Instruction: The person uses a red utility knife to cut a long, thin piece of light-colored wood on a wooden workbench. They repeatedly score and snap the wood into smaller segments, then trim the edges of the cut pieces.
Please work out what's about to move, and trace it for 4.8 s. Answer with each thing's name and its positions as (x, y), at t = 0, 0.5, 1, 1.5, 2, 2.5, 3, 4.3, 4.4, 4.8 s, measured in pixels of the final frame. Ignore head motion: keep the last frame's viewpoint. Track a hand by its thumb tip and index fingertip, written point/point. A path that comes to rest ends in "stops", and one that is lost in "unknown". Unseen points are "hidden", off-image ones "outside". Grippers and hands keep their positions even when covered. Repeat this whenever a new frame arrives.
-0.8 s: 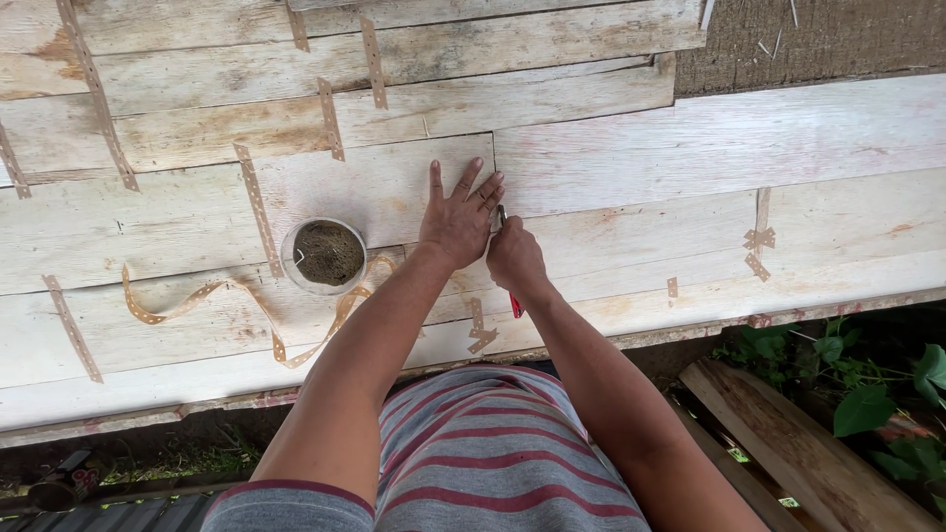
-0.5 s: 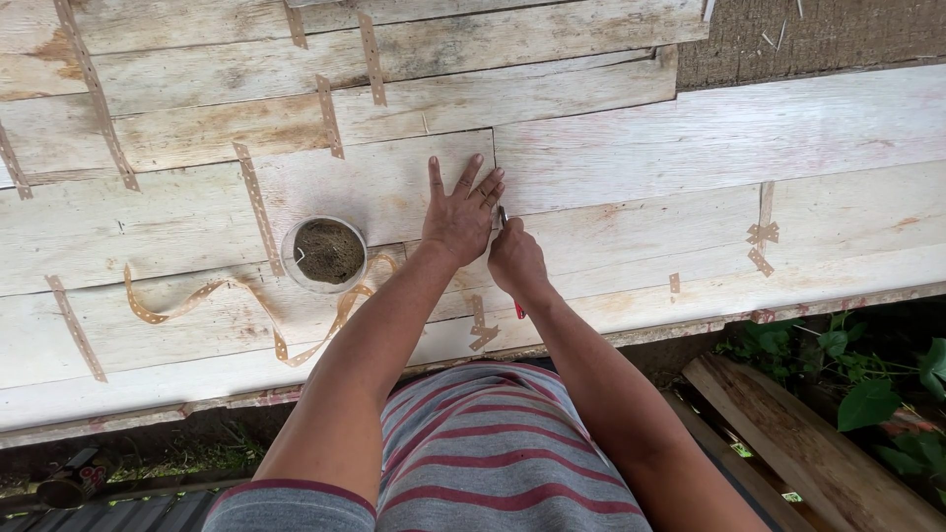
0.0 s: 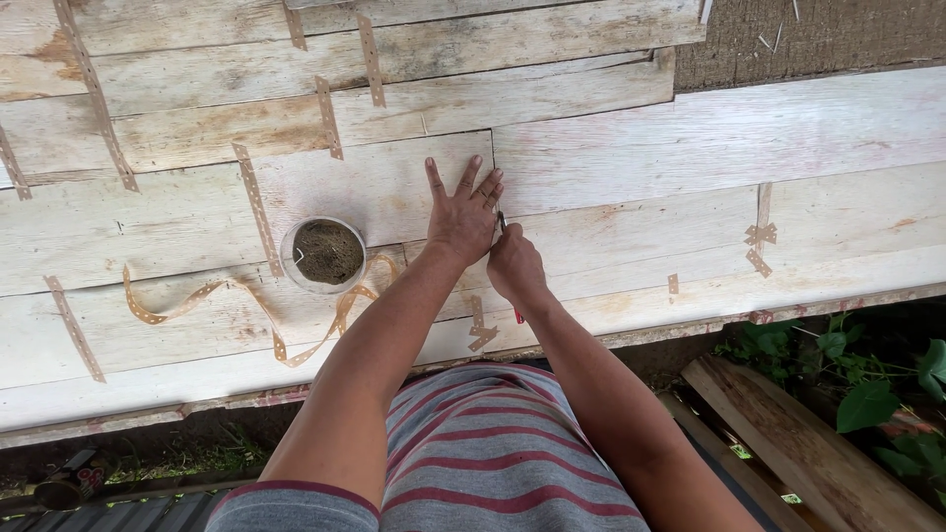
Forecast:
red utility knife: (511, 267) (509, 269) (504, 271) (504, 273) (508, 281) (508, 283) (529, 279) (528, 276) (529, 278) (528, 284)
thin light wood sliver: hidden hidden (493, 219) (494, 221) (493, 222) (491, 228) (494, 224) (503, 227) (506, 229) (507, 237)
left hand: (495, 218)/(500, 188) (493, 206)/(502, 187) (490, 211)/(486, 213) (491, 210)/(486, 212) (489, 208)/(487, 212) (487, 240)/(477, 235) (484, 239)/(483, 240) (497, 235)/(496, 226) (495, 238)/(496, 228) (497, 245)/(495, 237)
right hand: (500, 245)/(505, 247) (505, 252)/(505, 258) (500, 255)/(500, 260) (495, 259)/(498, 262) (500, 259)/(501, 263) (500, 259)/(498, 267) (516, 256)/(516, 263) (519, 249)/(511, 224) (517, 252)/(506, 225) (514, 261)/(504, 241)

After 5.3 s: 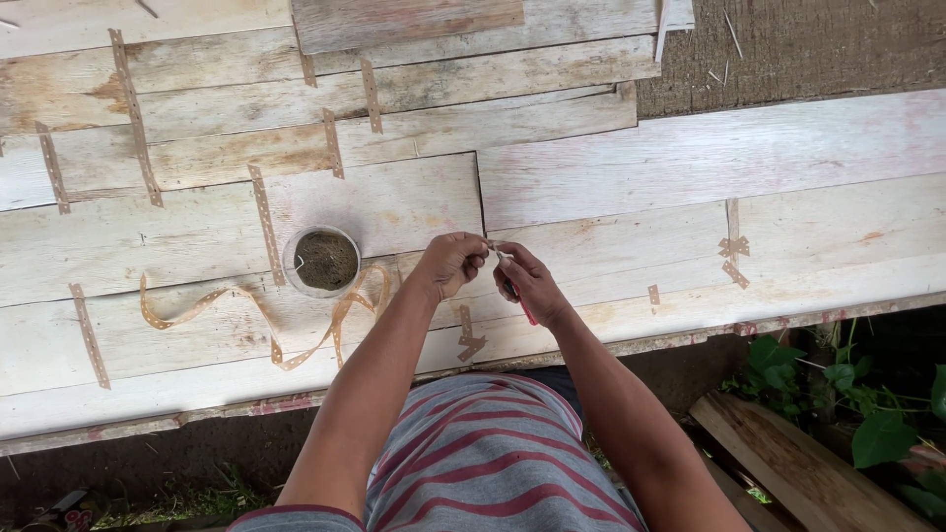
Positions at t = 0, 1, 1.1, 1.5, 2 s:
red utility knife: (516, 288) (538, 244) (525, 251) (515, 260) (515, 249)
thin light wood sliver: (491, 244) (479, 218) (481, 220) (487, 242) hidden
left hand: (487, 249)/(486, 243) (476, 231)/(472, 225) (478, 234)/(474, 229) (489, 245)/(487, 242) (474, 211)/(470, 211)
right hand: (503, 260)/(494, 251) (515, 212)/(532, 221) (498, 232)/(505, 229) (494, 239)/(492, 236) (495, 224)/(496, 229)

